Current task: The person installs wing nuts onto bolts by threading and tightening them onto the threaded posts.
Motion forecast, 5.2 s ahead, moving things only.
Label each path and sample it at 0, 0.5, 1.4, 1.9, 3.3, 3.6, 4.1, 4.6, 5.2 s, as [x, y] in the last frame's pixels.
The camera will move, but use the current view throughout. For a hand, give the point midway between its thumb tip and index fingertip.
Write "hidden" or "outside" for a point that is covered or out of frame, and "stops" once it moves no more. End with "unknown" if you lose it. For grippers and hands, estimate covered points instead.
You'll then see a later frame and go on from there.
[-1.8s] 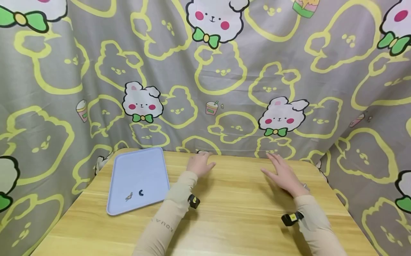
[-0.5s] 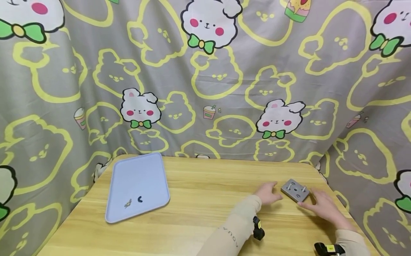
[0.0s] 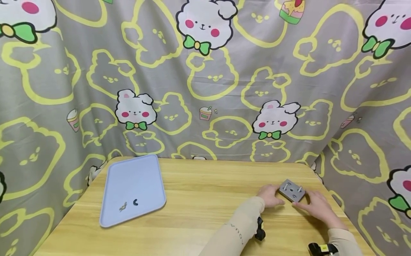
gray square base plate with bolts: [292, 191] [285, 192] [258, 195] [238, 196] [215, 198] stops
left hand: [286, 196] [278, 195] [253, 195] [233, 196] [209, 198] [203, 193] [167, 185] [128, 193] [118, 210]
right hand: [302, 198] [296, 199] [268, 200] [248, 199] [223, 198] stops

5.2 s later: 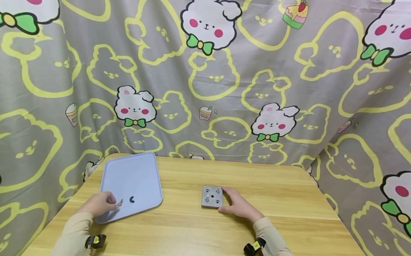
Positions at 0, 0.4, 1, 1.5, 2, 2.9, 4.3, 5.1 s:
silver wing nut: [120, 203] [120, 201] [123, 188] [138, 168] [172, 162] [212, 182] [221, 187] [221, 184]
left hand: [115, 208] [118, 207] [120, 193] [136, 171] [171, 166] [212, 186] [220, 190] [216, 185]
right hand: [220, 199] [220, 199] [220, 199] [220, 198] [220, 199] [221, 199] [225, 189] [226, 186]

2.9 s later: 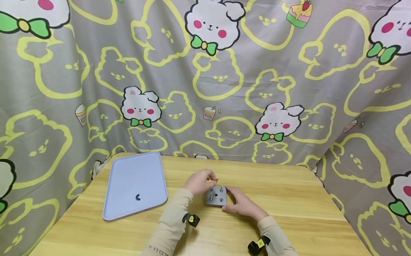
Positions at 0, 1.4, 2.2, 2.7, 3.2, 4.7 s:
silver wing nut: [216, 181] [225, 186] [225, 183] [227, 182] [228, 181] [222, 185]
left hand: [216, 185] [223, 189] [220, 183] [211, 189] [210, 195] unknown
right hand: [225, 198] [229, 187] [229, 185] [231, 184] [232, 182] [225, 186]

